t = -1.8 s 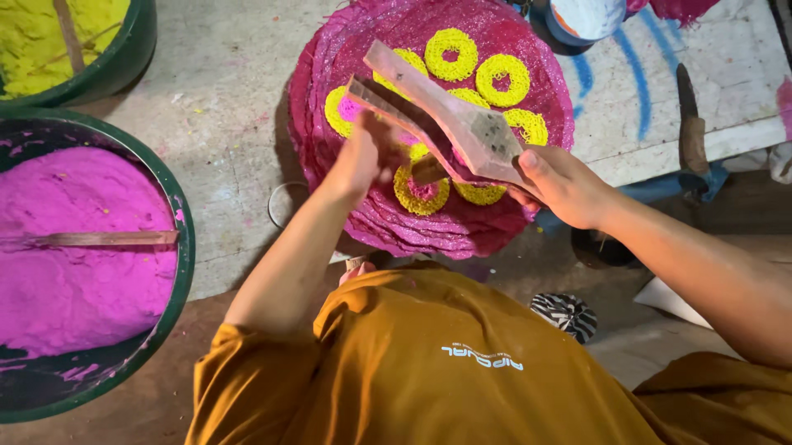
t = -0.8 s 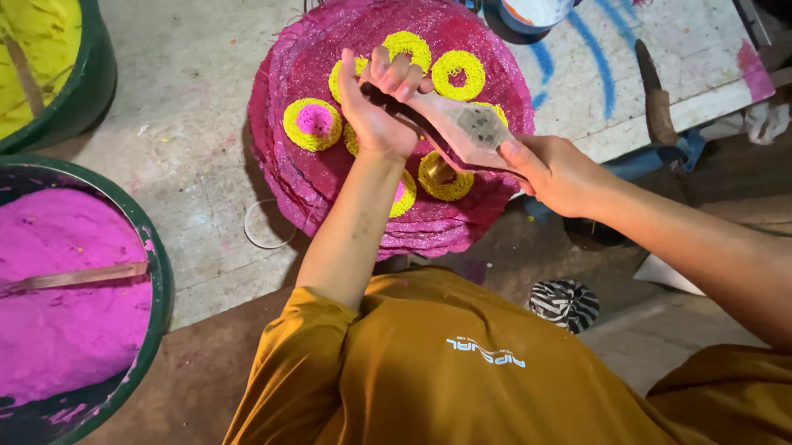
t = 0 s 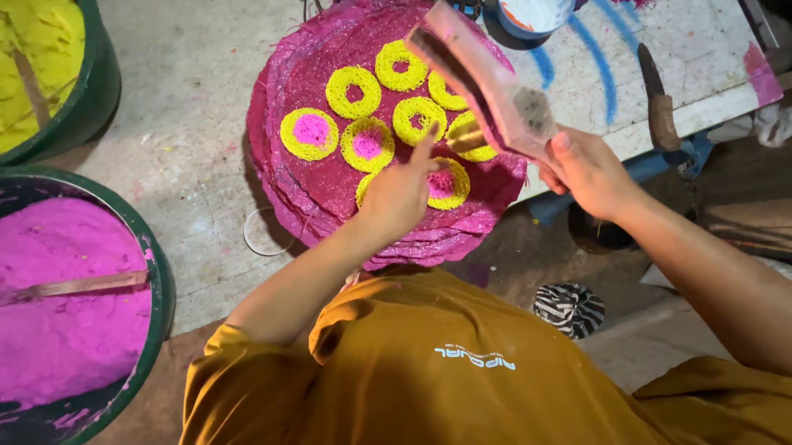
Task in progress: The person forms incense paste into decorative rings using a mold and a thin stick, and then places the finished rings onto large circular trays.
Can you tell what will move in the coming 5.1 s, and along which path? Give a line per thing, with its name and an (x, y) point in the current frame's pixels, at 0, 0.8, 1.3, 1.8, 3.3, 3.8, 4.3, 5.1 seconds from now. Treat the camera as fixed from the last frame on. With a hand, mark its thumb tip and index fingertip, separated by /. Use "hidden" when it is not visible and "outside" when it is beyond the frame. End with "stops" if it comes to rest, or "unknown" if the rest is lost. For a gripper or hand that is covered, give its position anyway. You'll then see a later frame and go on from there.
wooden paste press with brass nozzle: (510, 111) (455, 81) (477, 54) (558, 53) (525, 213) (529, 213) (469, 212) outside
left hand: (425, 179)/(431, 121) outside/(376, 28) (383, 29)/(407, 39) (423, 125)/(427, 113) (586, 109)/(567, 29) (571, 111)/(589, 66) (471, 105)/(476, 75) outside
right hand: (562, 137)/(536, 164) (493, 80)/(491, 98) (518, 71)/(505, 103) (598, 91)/(549, 124) (525, 249)/(529, 301) (525, 254)/(530, 296) (486, 239)/(494, 290) outside/(24, 144)

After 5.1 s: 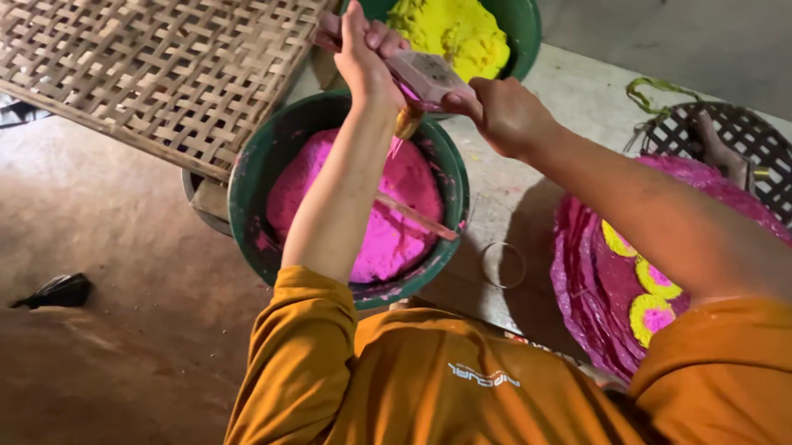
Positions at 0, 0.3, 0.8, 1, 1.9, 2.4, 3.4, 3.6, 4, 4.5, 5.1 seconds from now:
wooden paste press with brass nozzle: (423, 84) (415, 98) (447, 93) (428, 228) (404, 229) (443, 222) (368, 156) (406, 166) (399, 177) (333, 152) (372, 184)
thin wooden stick: (449, 87) (449, 87) (449, 87) (449, 87) (449, 87) (449, 87) (449, 87) (449, 87) (449, 87) (449, 87) (484, 58)
left hand: (352, 5)/(362, 31) (353, 50)/(361, 56) (405, 150)/(385, 91) (439, 255)/(448, 240) (344, 242)/(370, 233) (426, 262)/(443, 253) (388, 156)/(360, 109) (406, 167)/(399, 139) (404, 171)/(397, 151) (355, 159)/(331, 120) (381, 193)/(368, 171)
right hand: (446, 97)/(464, 107) (444, 109)/(452, 130) (471, 121)/(464, 112) (476, 265)/(484, 221) (557, 209)/(560, 199) (517, 234)/(533, 183) (519, 126)/(501, 122) (459, 140)/(447, 143) (472, 134)/(467, 126) (473, 93)/(472, 83) (471, 94)/(468, 89)

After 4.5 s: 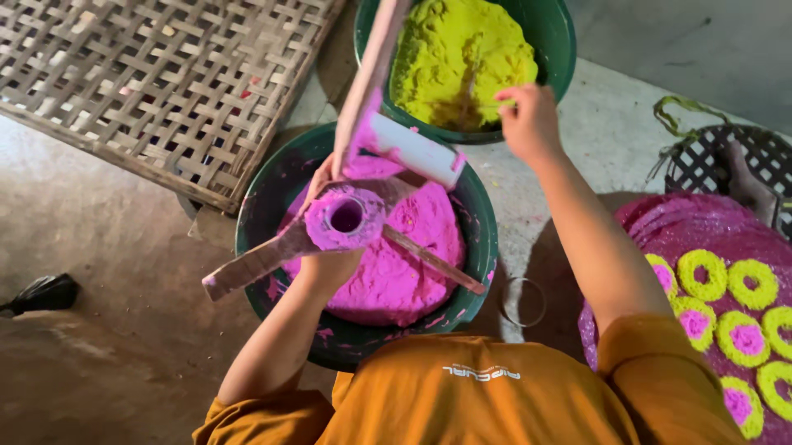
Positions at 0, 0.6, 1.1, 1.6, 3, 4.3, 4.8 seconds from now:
wooden paste press with brass nozzle: (349, 192) (392, 236) (390, 259) stops
thin wooden stick: (483, 104) (514, 78) (544, 54) (468, 321) (429, 332) (435, 325) (432, 318)
left hand: (373, 201)/(347, 155) (402, 244)/(389, 224) (401, 259)/(391, 229) (397, 244)/(384, 226) (392, 243)/(379, 232) (390, 244)/(378, 238) (392, 243)/(378, 229)
right hand: (503, 106)/(502, 94) (496, 99)/(494, 92) (587, 75)/(587, 68) (583, 309)/(564, 275) (414, 310)/(402, 303) (417, 305)/(405, 303) (421, 299)/(406, 297)

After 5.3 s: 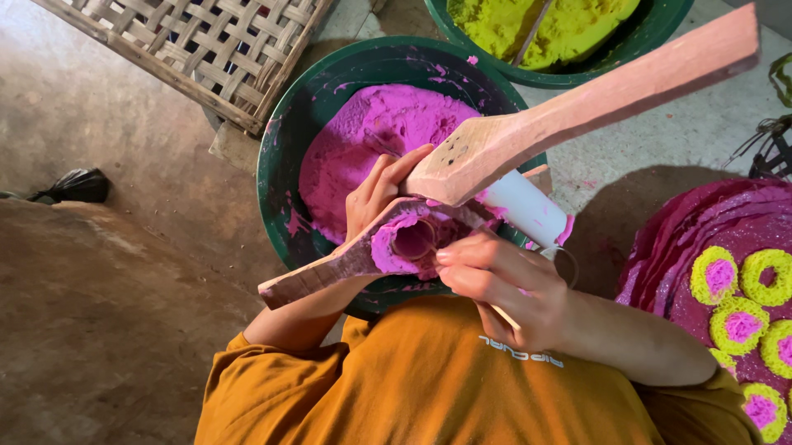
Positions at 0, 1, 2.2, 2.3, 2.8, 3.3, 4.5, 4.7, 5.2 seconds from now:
wooden paste press with brass nozzle: (428, 218) (384, 155) (391, 176) (386, 177) (436, 220) (426, 224) (431, 227) stops
thin wooden stick: (483, 294) (622, 211) (624, 297) (609, 282) (509, 339) (478, 320) (461, 328) stops
left hand: (437, 205)/(424, 186) (418, 165)/(393, 116) (426, 214)/(427, 182) (424, 225)/(432, 198) (444, 204)/(428, 168) (434, 208)/(419, 179) stops
right hand: (465, 272)/(452, 269) (763, 238)/(737, 232) (766, 331)/(769, 306) (745, 341)/(754, 316) (503, 335)/(481, 309) (467, 301)/(448, 285) (450, 308)/(437, 288) (457, 309)/(441, 293) (459, 312)/(439, 290)

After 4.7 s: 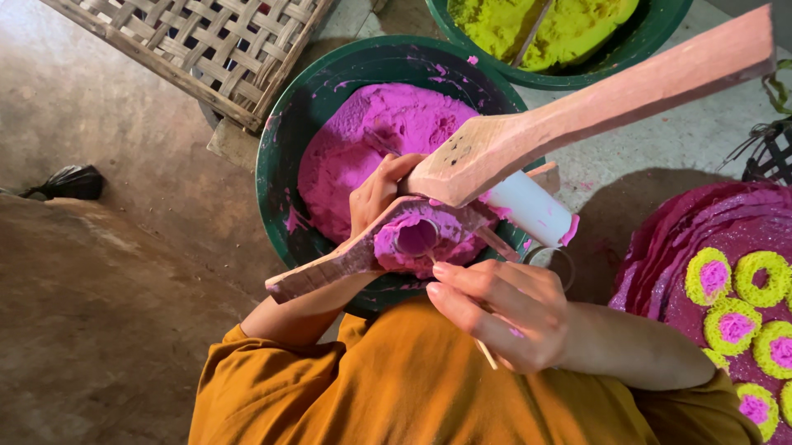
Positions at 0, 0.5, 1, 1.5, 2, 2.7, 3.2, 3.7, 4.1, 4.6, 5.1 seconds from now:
wooden paste press with brass nozzle: (431, 216) (433, 219) (437, 212) (243, 118) (255, 147) (260, 137) (359, 159) (362, 121) (352, 86) (364, 76) (398, 150)
thin wooden stick: (465, 315) (464, 314) (474, 314) (475, 117) outside stops
pink-stained wooden spatula: (490, 237) (490, 237) (490, 237) (490, 237) (444, 108) (394, 203) (485, 203) (532, 194) (438, 211) (480, 192) (529, 207)
left hand: (438, 196)/(419, 161) (439, 200)/(419, 163) (438, 195)/(430, 173) (293, 134)/(281, 113) (298, 150)/(262, 130) (297, 131)/(263, 112) (398, 190)/(377, 129) (381, 151)/(374, 122) (370, 105)/(357, 69) (377, 103)/(334, 30) (406, 182)/(402, 131)
right hand: (455, 297)/(440, 280) (456, 301)/(438, 278) (456, 308)/(446, 282) (611, 41)/outside (501, 128)/(472, 99) (416, 211)/(384, 185) (521, 204)/(499, 177) (585, 218)/(539, 181) (461, 223)/(442, 179) (494, 200)/(473, 157) (456, 212)/(450, 192)

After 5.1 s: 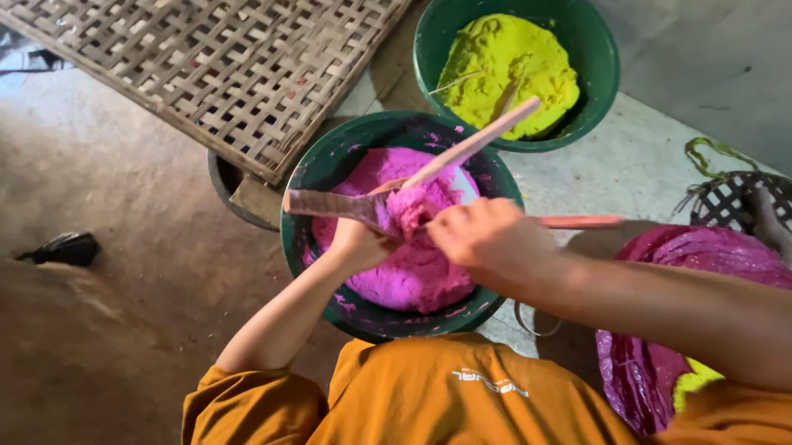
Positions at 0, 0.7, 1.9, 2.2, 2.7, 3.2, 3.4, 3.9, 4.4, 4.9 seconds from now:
wooden paste press with brass nozzle: (402, 200) (379, 190) (332, 147) (343, 129) (360, 132) (335, 111) (502, 196) (776, 380) outside outside
pink-stained wooden spatula: (507, 224) (541, 219) (456, 156) (414, 219) (447, 207) (473, 248) (488, 278) stops
left hand: (409, 227)/(406, 185) (395, 206)/(387, 167) (355, 149)/(324, 113) (355, 133)/(347, 107) (367, 131)/(338, 99) (360, 146)/(352, 115) (473, 255)/(484, 244) (710, 383)/(721, 344) outside (605, 238)/(602, 240)
right hand: (453, 241)/(447, 225) (517, 231)/(503, 208) (484, 185)/(463, 146) (434, 235)/(413, 196) (454, 211)/(443, 185) (473, 251)/(464, 209) (603, 215)/(623, 137) outside outside outside

